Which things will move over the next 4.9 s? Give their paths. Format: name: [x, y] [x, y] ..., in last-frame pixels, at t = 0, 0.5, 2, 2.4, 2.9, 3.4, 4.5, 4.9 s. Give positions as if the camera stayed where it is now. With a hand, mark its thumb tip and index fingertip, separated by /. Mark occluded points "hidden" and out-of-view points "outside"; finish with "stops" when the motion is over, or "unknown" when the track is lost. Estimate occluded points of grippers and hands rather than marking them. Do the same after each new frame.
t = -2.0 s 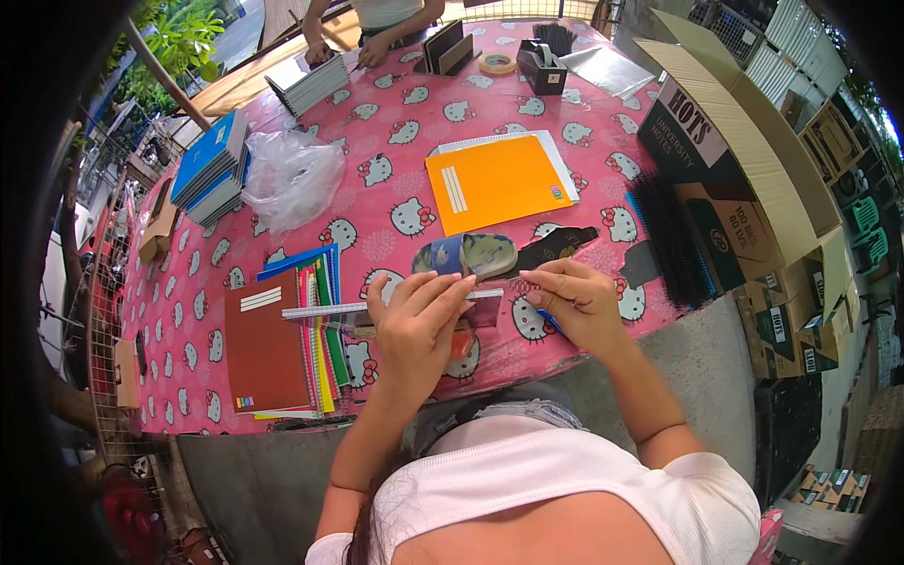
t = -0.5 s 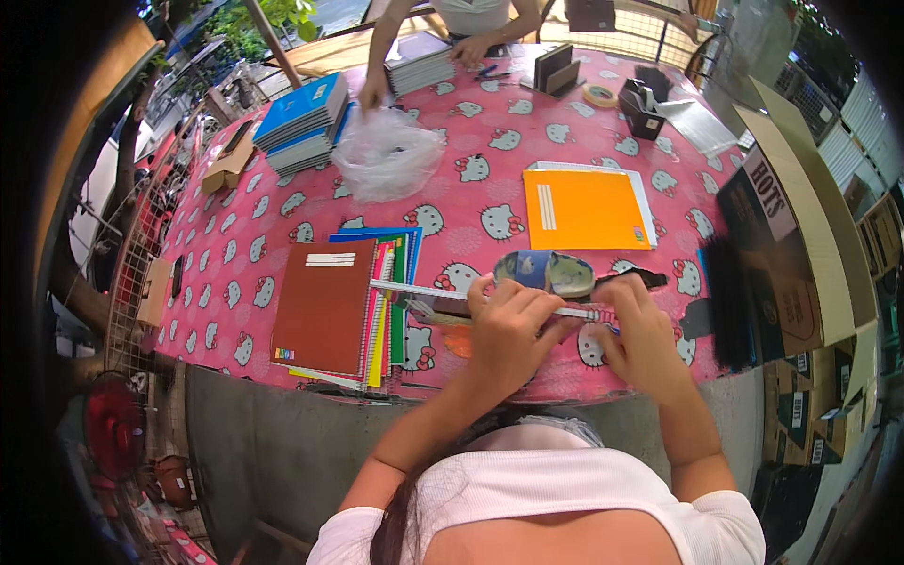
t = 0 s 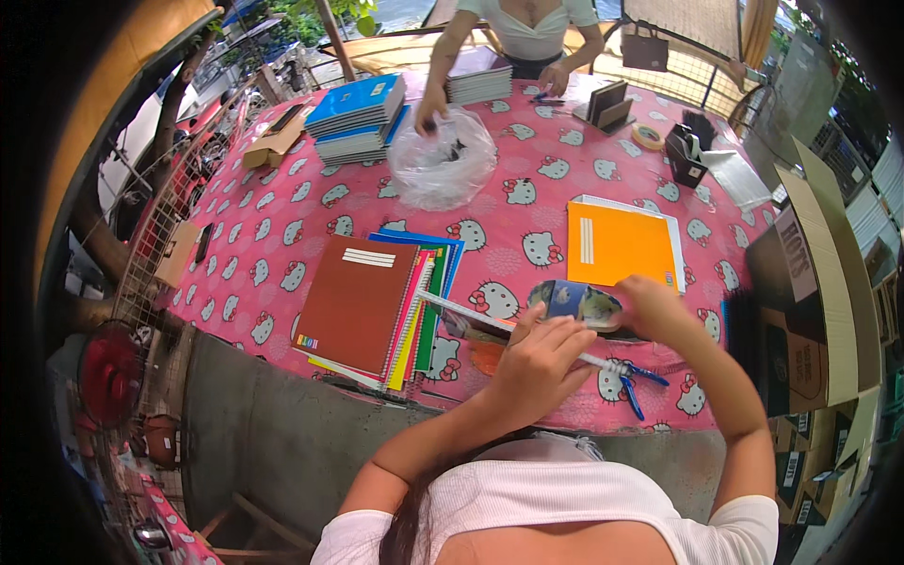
purple spiral notebook: [497, 328] [484, 316] [531, 331] [528, 339] [528, 345] [526, 337] [537, 347] [523, 339]
blue camouflage slipper: [576, 304] [664, 329] [618, 329] [618, 329] [606, 320] [711, 350] [615, 288] [528, 284]
black spiral binding coil: [616, 367] [616, 356] [639, 363] [631, 365] [628, 374] [626, 368] [598, 352] [578, 345]
left hand: [593, 366]/[589, 346] [584, 361]/[568, 344] [588, 356]/[592, 338] [587, 363]/[587, 349] [583, 369]/[576, 348] [577, 366]/[569, 350] [512, 339]/[497, 314] [486, 318]/[466, 287]
right hand: [615, 320]/[622, 297] [634, 336]/[636, 316] [631, 364]/[639, 349] [633, 374]/[634, 352] [627, 350]/[625, 325] [630, 350]/[640, 306] [580, 320]/[576, 290] [558, 305]/[551, 279]

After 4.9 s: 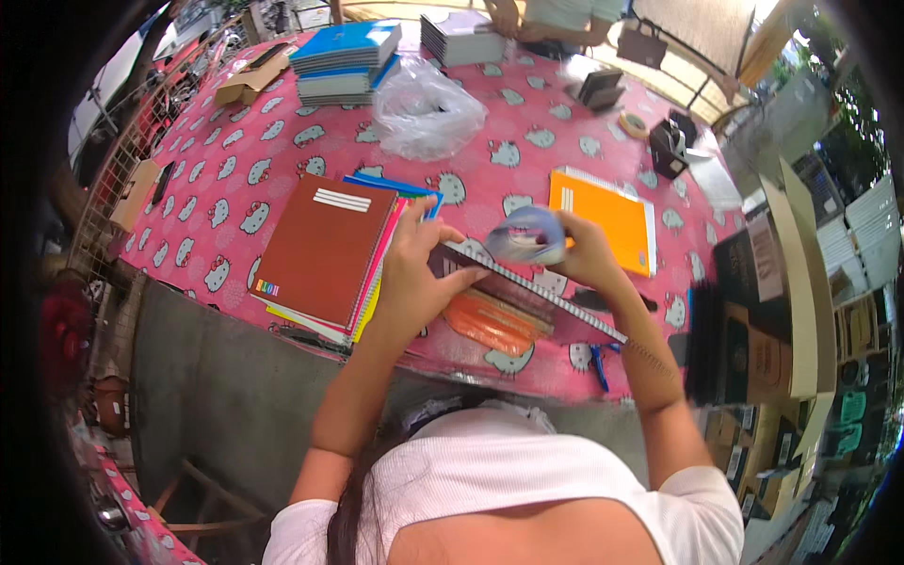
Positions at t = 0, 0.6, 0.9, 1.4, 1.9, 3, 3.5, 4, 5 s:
purple spiral notebook: [516, 294] [517, 292] [522, 286] [608, 284] [557, 255] [500, 192] stops
orange notebook: [605, 220] [605, 220] [605, 220] [605, 220] [605, 220] [634, 200] [548, 286] [555, 286] [500, 291]
blue camouflage slipper: [528, 237] [561, 269] [576, 272] stops
blue-handled pliers: [602, 360] [602, 360] [601, 368] [617, 327] [616, 354] [606, 370] stops
black spiral binding coil: [568, 307] [530, 280] [535, 258] [626, 268] [595, 199] hidden hidden hidden hidden
left hand: [473, 269]/[458, 234] [446, 242]/[442, 219] [453, 225]/[451, 205] [591, 270]/[589, 262] [504, 177]/[490, 165] [478, 185]/[460, 164] [499, 239]/[487, 222] [498, 264]/[479, 245] [569, 328]/[591, 286]
right hand: [544, 266]/[539, 239] [574, 294]/[589, 262] [595, 378]/[615, 358] [590, 348]/[627, 305] [601, 366]/[609, 344] [662, 232]/[674, 227] [611, 303]/[630, 285] [590, 312]/[596, 298] [670, 308]/[677, 303]

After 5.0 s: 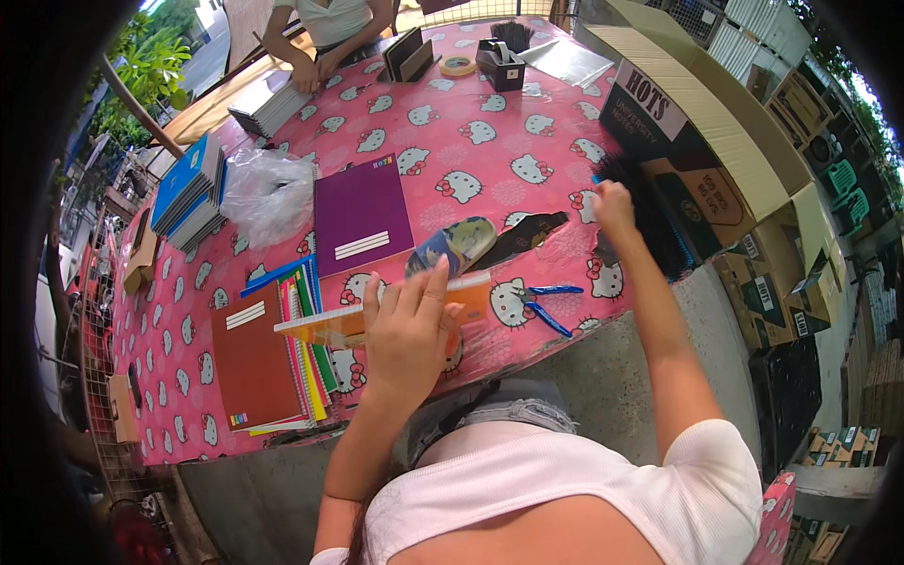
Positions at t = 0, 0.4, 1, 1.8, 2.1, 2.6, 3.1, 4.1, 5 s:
orange notebook: [370, 319] [360, 318] [353, 325] [362, 326] [357, 327] [330, 344] [339, 337] [378, 330] [377, 331]
blue camouflage slipper: [451, 247] [451, 247] [451, 247] [451, 247] [451, 247] [451, 247] [559, 217] [422, 254] [345, 255]
black spiral binding coil: hidden hidden [557, 251] [506, 290] [496, 292] [488, 307] [507, 291] [481, 290] [413, 299]
left hand: [445, 312]/[432, 264] [446, 295]/[438, 286] [455, 297]/[443, 287] [458, 307]/[446, 292] [458, 309]/[447, 293] [460, 327]/[448, 312] [446, 318]/[425, 306] [395, 323]/[368, 307] [320, 334]/[278, 313]
right hand: [580, 205]/[584, 197] [593, 196]/[606, 189] [543, 254]/[529, 233] [496, 299]/[483, 279] [481, 302]/[482, 280] [494, 307]/[477, 292] [513, 243]/[491, 220] [444, 263]/[426, 233] [376, 275]/[351, 245]

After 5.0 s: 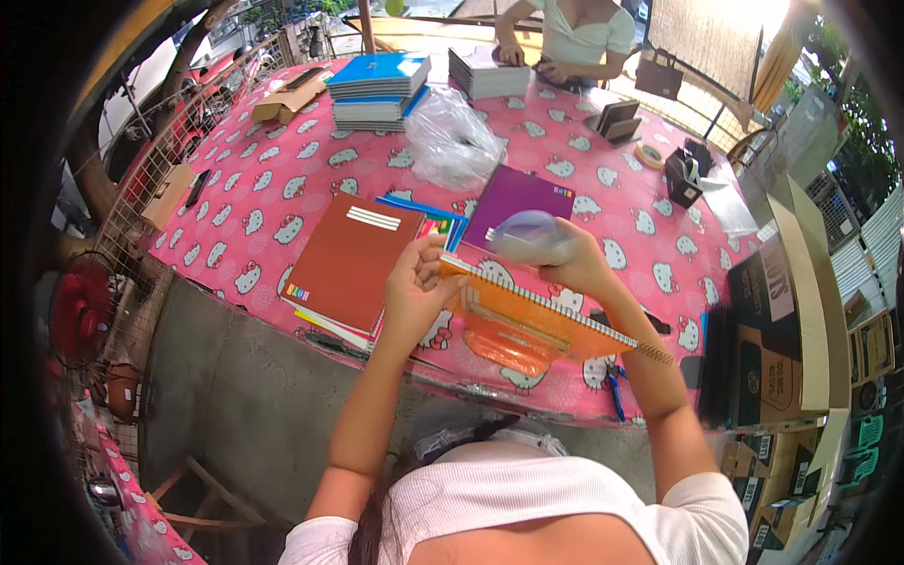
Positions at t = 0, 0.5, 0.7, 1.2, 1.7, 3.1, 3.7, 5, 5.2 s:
purple spiral notebook: [520, 205] [520, 205] [520, 205] [520, 205] [520, 205] [432, 198] [410, 257] [372, 344] [382, 345]
orange notebook: [534, 314] [532, 312] [534, 309] [598, 303] [605, 297] [331, 283] [332, 290] [375, 339] hidden
blue camouflage slipper: [531, 239] [629, 292] stops
blue-handled pliers: [616, 386] [616, 386] [613, 377] [609, 333] [582, 340] hidden [621, 367] stops
stack of multicolored notebooks: [357, 266] [357, 266] [357, 266] [357, 266] [357, 266] [357, 266] [369, 291] [419, 337] [430, 339]
black spiral binding coil: [565, 311] [539, 302] [544, 294] [603, 284] [606, 278] hidden [332, 245] hidden hidden
left hand: [468, 281]/[442, 236] [452, 270]/[454, 248] [460, 256]/[462, 243] [563, 286]/[563, 264] [559, 284]/[558, 273] [310, 214]/[336, 235] [366, 218]/[367, 228] [357, 270]/[415, 257] [378, 294]/[446, 252]
right hand: [541, 272]/[535, 234] [636, 327]/[658, 301] [603, 390]/[632, 365] [582, 364]/[614, 324] [579, 363]/[561, 347] [468, 144]/[493, 135] [442, 227]/[439, 250] [338, 389]/[454, 439] [364, 379]/[461, 420]

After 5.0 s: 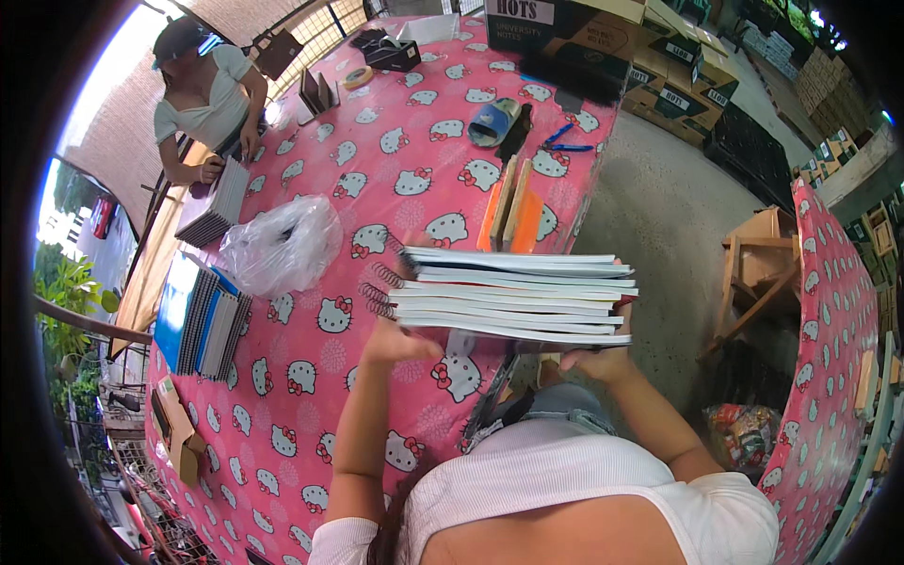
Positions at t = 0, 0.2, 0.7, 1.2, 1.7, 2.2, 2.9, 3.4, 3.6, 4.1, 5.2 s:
purple spiral notebook: [511, 338] [508, 333] [504, 336] [508, 335] [497, 335] [492, 336] [499, 343] [410, 315] [370, 369] [368, 388] [368, 388]
blue-handled pliers: [562, 141] [562, 141] [562, 141] [562, 141] [562, 141] [562, 141] [562, 141] [562, 141] [562, 141] [566, 140] [458, 376]
stack of multicolored notebooks: [508, 292] [505, 286] [499, 290] [503, 287] [504, 290] [499, 293] [496, 306] [413, 319] [376, 371] [377, 388] [377, 388]
left hand: [427, 345]/[424, 281] [460, 323]/[421, 257] [453, 340]/[409, 250] [403, 274]/[396, 232] [450, 345]/[392, 244] [450, 340]/[382, 245] [454, 353]/[402, 261] [381, 340]/[358, 318] [336, 381]/[338, 373] [323, 397]/[285, 413] [459, 406]/[453, 411]
right hand: [566, 367]/[616, 265] [555, 340]/[594, 266] [552, 352]/[594, 276] [549, 360]/[593, 274] [545, 350]/[594, 284] [550, 353]/[592, 277] [543, 354]/[573, 272] [459, 323]/[466, 276] [395, 361]/[407, 329] [572, 152]/[554, 110] [472, 381]/[441, 367]

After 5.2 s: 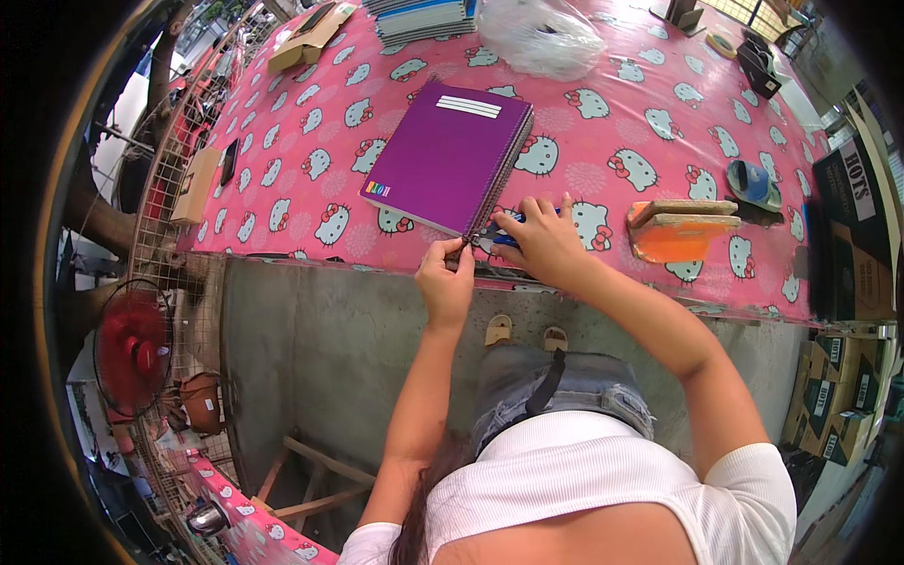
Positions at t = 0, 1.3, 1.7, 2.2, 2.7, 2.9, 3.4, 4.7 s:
right hand: [499, 249]/[502, 213] [498, 250]/[524, 218] [509, 261]/[535, 235] [504, 251]/[528, 212] [498, 253]/[529, 246] [499, 253]/[529, 248] [497, 250]/[524, 233] [506, 259]/[534, 245]

